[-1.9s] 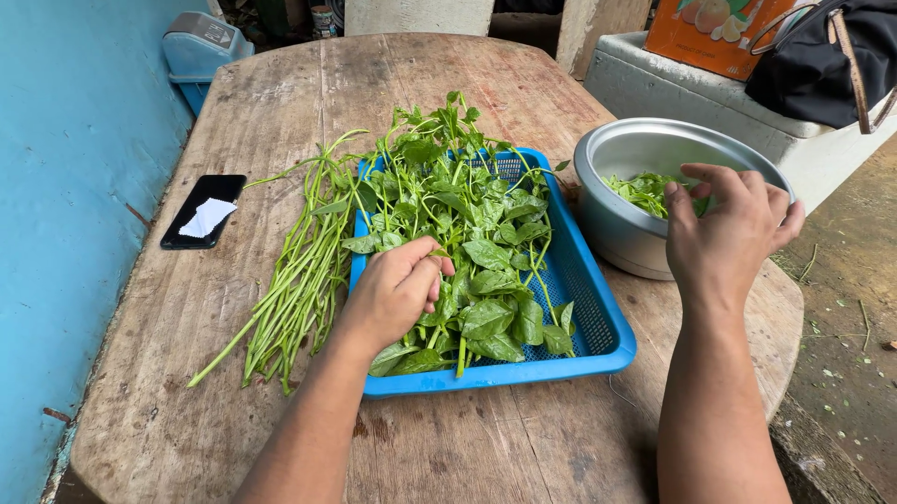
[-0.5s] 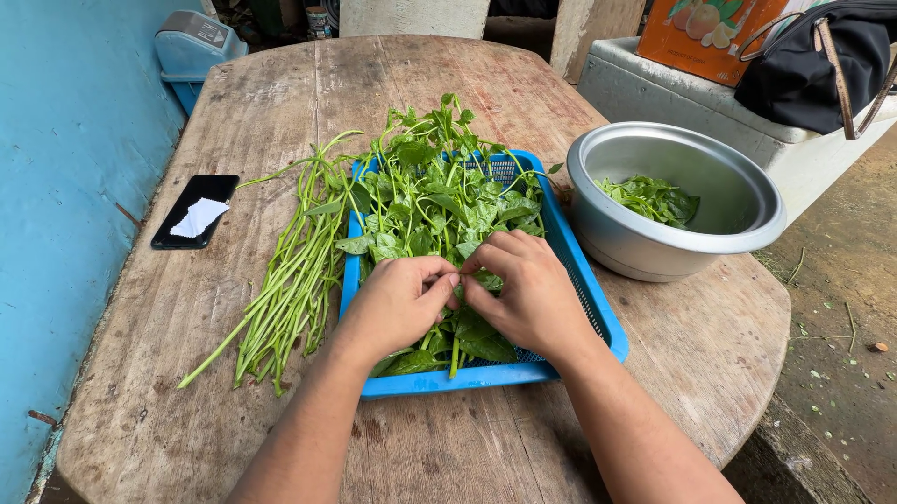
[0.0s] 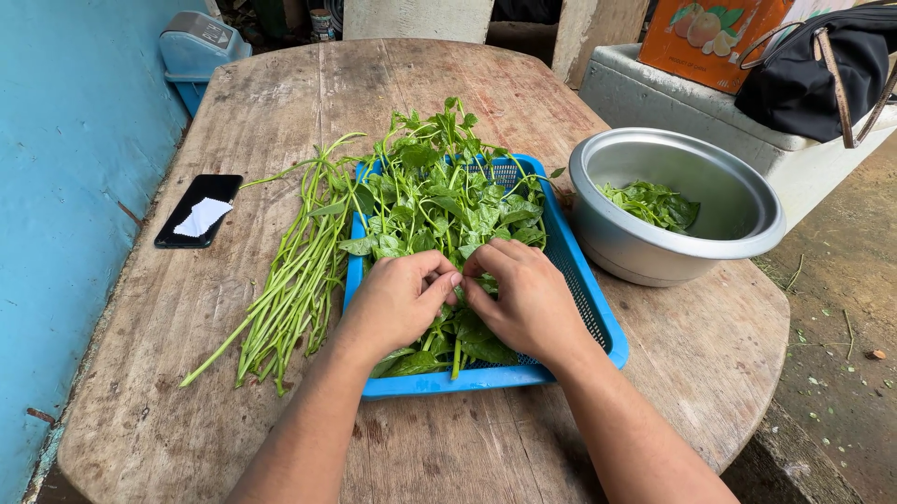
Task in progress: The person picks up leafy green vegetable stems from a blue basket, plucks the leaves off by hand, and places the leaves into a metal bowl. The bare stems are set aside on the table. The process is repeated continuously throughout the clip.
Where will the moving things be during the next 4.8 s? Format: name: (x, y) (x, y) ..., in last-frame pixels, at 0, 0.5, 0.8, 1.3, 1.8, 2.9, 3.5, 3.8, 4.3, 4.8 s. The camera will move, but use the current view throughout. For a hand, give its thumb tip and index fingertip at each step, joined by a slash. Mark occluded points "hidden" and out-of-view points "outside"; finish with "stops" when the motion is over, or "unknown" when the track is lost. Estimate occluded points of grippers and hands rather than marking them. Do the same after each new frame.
long green vine stem with small leaves: hidden hidden hidden hidden hidden hidden hidden hidden (514, 223) (423, 178)
short green stem piece: (461, 281) (460, 283) (438, 277) (403, 268) (371, 260) hidden hidden hidden hidden hidden
left hand: (456, 278)/(452, 285) (457, 278)/(458, 290) (455, 275)/(455, 281) (445, 309)/(466, 277) (377, 231)/(380, 223) (461, 287)/(455, 268) (460, 340)/(444, 327) (462, 323)/(449, 318) (466, 291)/(445, 300) (471, 298)/(461, 299)
right hand: (466, 285)/(472, 273) (467, 277)/(467, 271) (489, 254)/(490, 244) (618, 201)/(625, 188) (487, 293)/(489, 285) (497, 289)/(491, 278) (506, 260)/(501, 252) (550, 239)/(548, 227) (517, 250)/(523, 238) (467, 262)/(464, 245)

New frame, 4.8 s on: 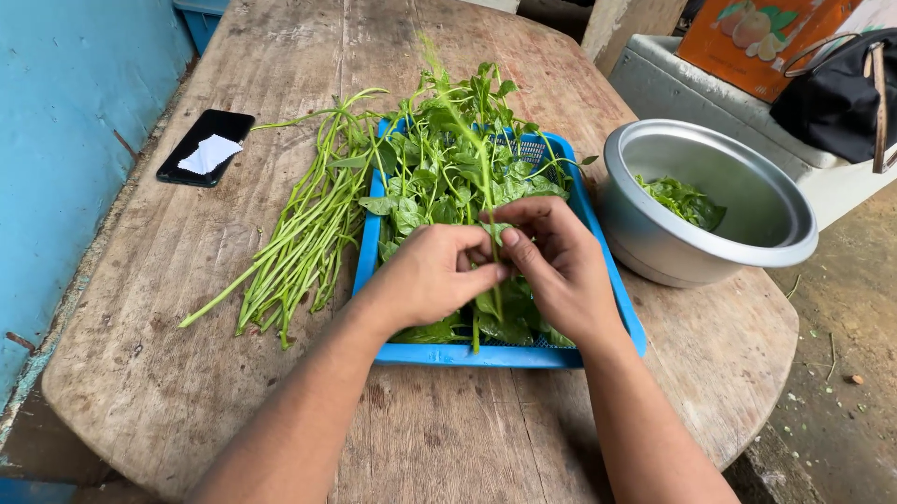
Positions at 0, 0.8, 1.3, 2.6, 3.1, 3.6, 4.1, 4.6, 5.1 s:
long green vine stem with small leaves: (474, 143) (502, 127) (518, 161) (428, 117) (416, 122) (374, 104) (401, 115) (439, 137) (520, 140)
small green leaf: (496, 232) (505, 232) hidden (497, 230) (516, 236) (548, 217) (687, 188) hidden hidden
pointed green leaf: hidden hidden hidden (450, 205) (446, 196) (395, 157) (456, 210) (485, 229) (512, 220)
left hand: (505, 275)/(492, 275) (494, 244)/(500, 210) (501, 267)/(478, 247) (481, 244)/(488, 237) (485, 234)/(496, 236) (450, 195)/(464, 205) (486, 236)/(482, 240) (504, 265)/(488, 267) (498, 272)/(492, 271)
right hand: (508, 236)/(506, 219) (497, 253)/(513, 209) (515, 240)/(530, 196) (489, 258)/(509, 256) (502, 251)/(503, 242) (520, 236)/(520, 228) (683, 192)/(689, 185) (556, 235)/(570, 205) (506, 260)/(509, 254)

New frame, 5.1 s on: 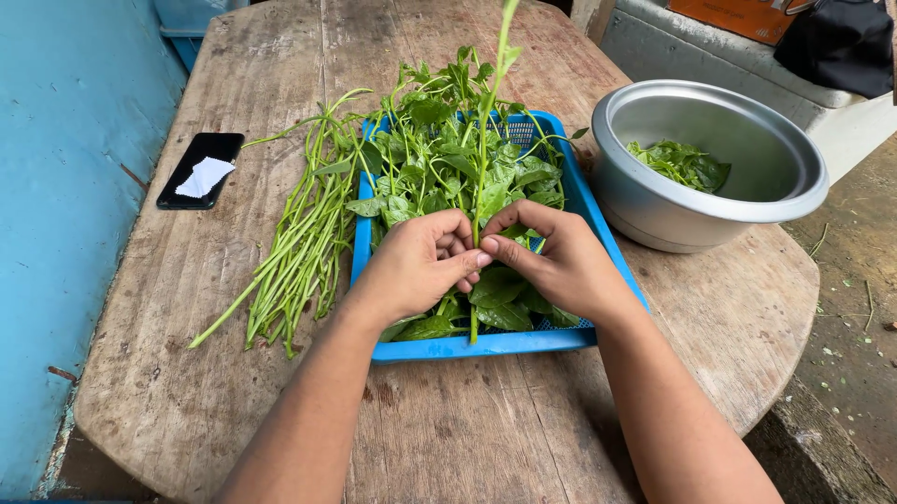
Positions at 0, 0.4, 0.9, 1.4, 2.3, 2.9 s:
long green vine stem with small leaves: (486, 119) (489, 107) (516, 108) (550, 109) (507, 114) (489, 118)
pointed green leaf: (489, 203) (493, 200) (503, 202) (524, 213) (721, 181) hidden
right hand: (486, 245)/(490, 239) (490, 247)/(493, 243) (495, 248)/(492, 253) (508, 258)/(497, 270) (681, 148)/(687, 149) (496, 254)/(497, 230)

